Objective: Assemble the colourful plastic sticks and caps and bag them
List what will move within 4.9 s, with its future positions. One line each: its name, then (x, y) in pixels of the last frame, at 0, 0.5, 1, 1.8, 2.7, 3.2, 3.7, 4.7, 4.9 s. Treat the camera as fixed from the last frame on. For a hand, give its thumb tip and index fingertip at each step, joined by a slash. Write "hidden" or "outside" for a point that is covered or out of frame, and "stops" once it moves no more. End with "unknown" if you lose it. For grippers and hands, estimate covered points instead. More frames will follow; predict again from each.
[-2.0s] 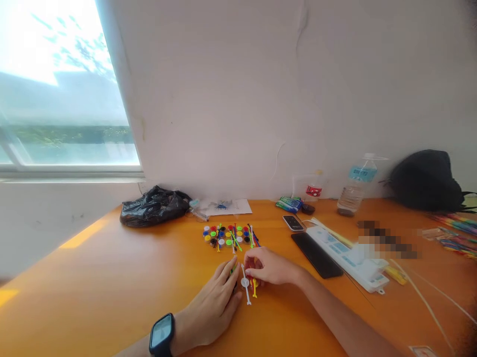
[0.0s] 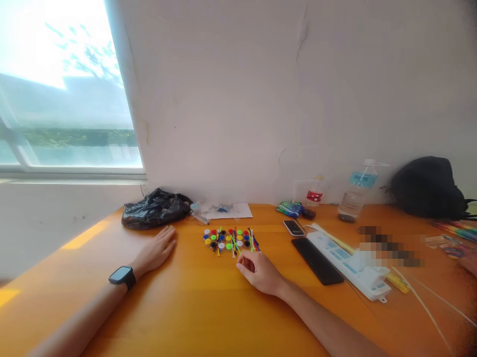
left hand: (175, 242)/(176, 230) (176, 239)/(176, 228) (178, 241)/(175, 225) (210, 245)/(215, 240) (211, 246)/(214, 232) (213, 246)/(216, 235) (214, 249)/(218, 232) (215, 251)/(218, 234) (215, 250)/(218, 235)

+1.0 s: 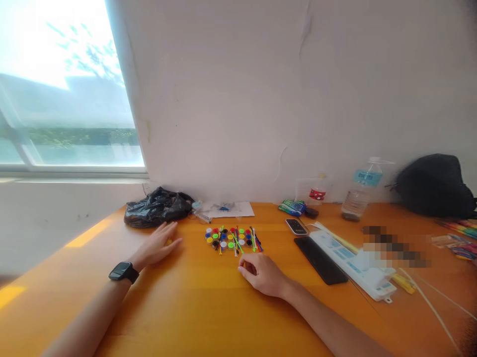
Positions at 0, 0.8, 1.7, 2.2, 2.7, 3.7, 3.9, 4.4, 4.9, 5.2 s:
left hand: (180, 240)/(178, 224) (212, 244)/(218, 238) (214, 244)/(216, 230) (215, 245)/(218, 233) (217, 247)/(220, 230) (217, 249)/(221, 233) (217, 248)/(221, 234) (218, 249)/(222, 238) (222, 254)/(222, 247) (219, 251)/(216, 252)

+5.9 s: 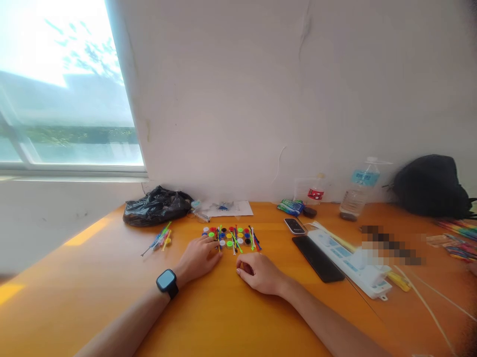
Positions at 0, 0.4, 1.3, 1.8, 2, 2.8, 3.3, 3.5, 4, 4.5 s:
black plastic cap: (214, 243) (214, 243) (214, 243) (214, 243) (215, 243) (215, 246) (230, 281) (230, 281) (233, 276) (233, 274)
black plastic stick: hidden hidden hidden hidden (213, 238) hidden hidden hidden (212, 249) (212, 247)
left hand: (220, 252)/(220, 253) (219, 250)/(218, 254) (203, 245)/(202, 244) (212, 245)/(216, 247) (208, 244)/(209, 243) (218, 251)/(221, 249) (215, 249)/(212, 253) (213, 251)/(210, 257) stops
right hand: (241, 271)/(241, 273) (241, 272)/(241, 273) (241, 273)/(241, 274) (241, 273)/(241, 274) (242, 273)/(241, 274) (241, 273)/(240, 274) (237, 271)/(234, 268) (234, 292)/(225, 275) (237, 284)/(230, 279) (237, 282)/(230, 277)

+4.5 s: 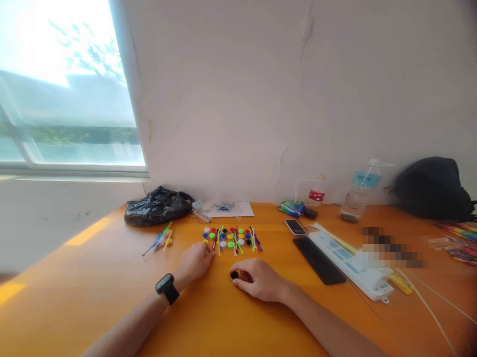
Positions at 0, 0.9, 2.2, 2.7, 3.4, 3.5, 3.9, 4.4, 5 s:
black plastic cap: (234, 275) (237, 267) (237, 267) (239, 268) (238, 265) (237, 267) (237, 271) (237, 276) (242, 271)
black plastic stick: (213, 248) (233, 256) (233, 265) (234, 266) (236, 266) (236, 267) (236, 270) (236, 275) (239, 273)
left hand: (212, 253)/(210, 257) (225, 256)/(225, 260) (236, 266)/(239, 270) (237, 275)/(236, 279) (233, 273)/(241, 267) (231, 268)/(240, 259) (218, 243)/(222, 240) (205, 243)/(208, 233) (202, 244)/(209, 232)
right hand: (237, 283)/(231, 278) (243, 248)/(244, 252) (237, 262)/(239, 259) (238, 264)/(239, 262) (238, 271)/(238, 269) (238, 273)/(237, 270) (242, 277)/(239, 273) (245, 275)/(236, 270) (247, 278)/(239, 277)

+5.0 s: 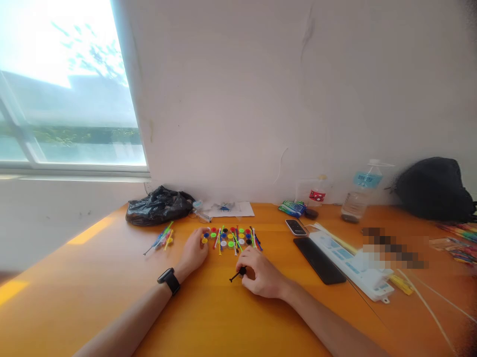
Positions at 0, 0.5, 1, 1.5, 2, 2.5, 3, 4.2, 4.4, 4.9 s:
black plastic stick: (240, 273) (245, 274) (253, 265) (253, 261) (251, 261) (275, 269) stops
yellow plastic cap: (204, 240) (207, 243) (236, 284) stops
yellow plastic stick: (217, 239) (217, 239) (217, 239) (217, 244) (217, 250) (224, 247) (229, 260) (239, 279) stops
left hand: (203, 244)/(209, 232) (214, 242)/(218, 236) (230, 264)/(232, 263) (217, 245)/(220, 250) (216, 245)/(218, 251) (223, 243)/(223, 248) (237, 263)/(236, 263) (239, 284)/(237, 283) stops
right hand: (248, 277)/(240, 276) (249, 277)/(243, 274) (258, 267)/(255, 266) (251, 261)/(252, 264) (252, 262)/(251, 265) (245, 256)/(241, 250) (239, 264)/(240, 270) (246, 279)/(241, 278) (248, 283)/(243, 280) (246, 285)/(245, 283)

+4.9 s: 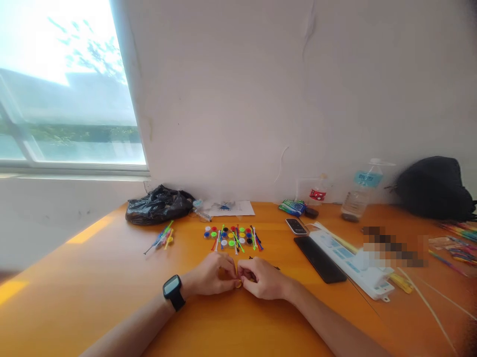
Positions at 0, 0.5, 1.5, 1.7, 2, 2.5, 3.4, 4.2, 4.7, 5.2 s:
black plastic cap: hidden hidden (249, 276) (249, 275) (246, 274) (248, 276) hidden (287, 270) stops
black plastic stick: (276, 268) (267, 271) (249, 276) (249, 276) (246, 274) (248, 276) hidden (288, 269) stops
yellow plastic cap: (239, 283) (239, 283) (240, 271) (239, 271) (237, 270) (239, 274) hidden hidden (280, 259) (280, 259)
yellow plastic stick: (239, 280) (241, 281) (239, 273) (238, 272) (235, 274) (236, 279) hidden (281, 263) stops
left hand: (241, 283)/(237, 286) (237, 285)/(235, 284) (241, 271)/(246, 268) (237, 267)/(241, 261) (221, 246)/(224, 243) (205, 240)/(215, 230) (207, 233)/(208, 236) (197, 234)/(199, 233) (216, 238)/(219, 241) (216, 240)/(216, 248)
right hand: (247, 284)/(246, 282) (248, 276)/(248, 276) (257, 280)/(249, 276) (251, 276)/(245, 271) (240, 284)/(233, 271) (237, 286)/(235, 280) (274, 269)/(272, 268) (282, 265)/(278, 259) unknown

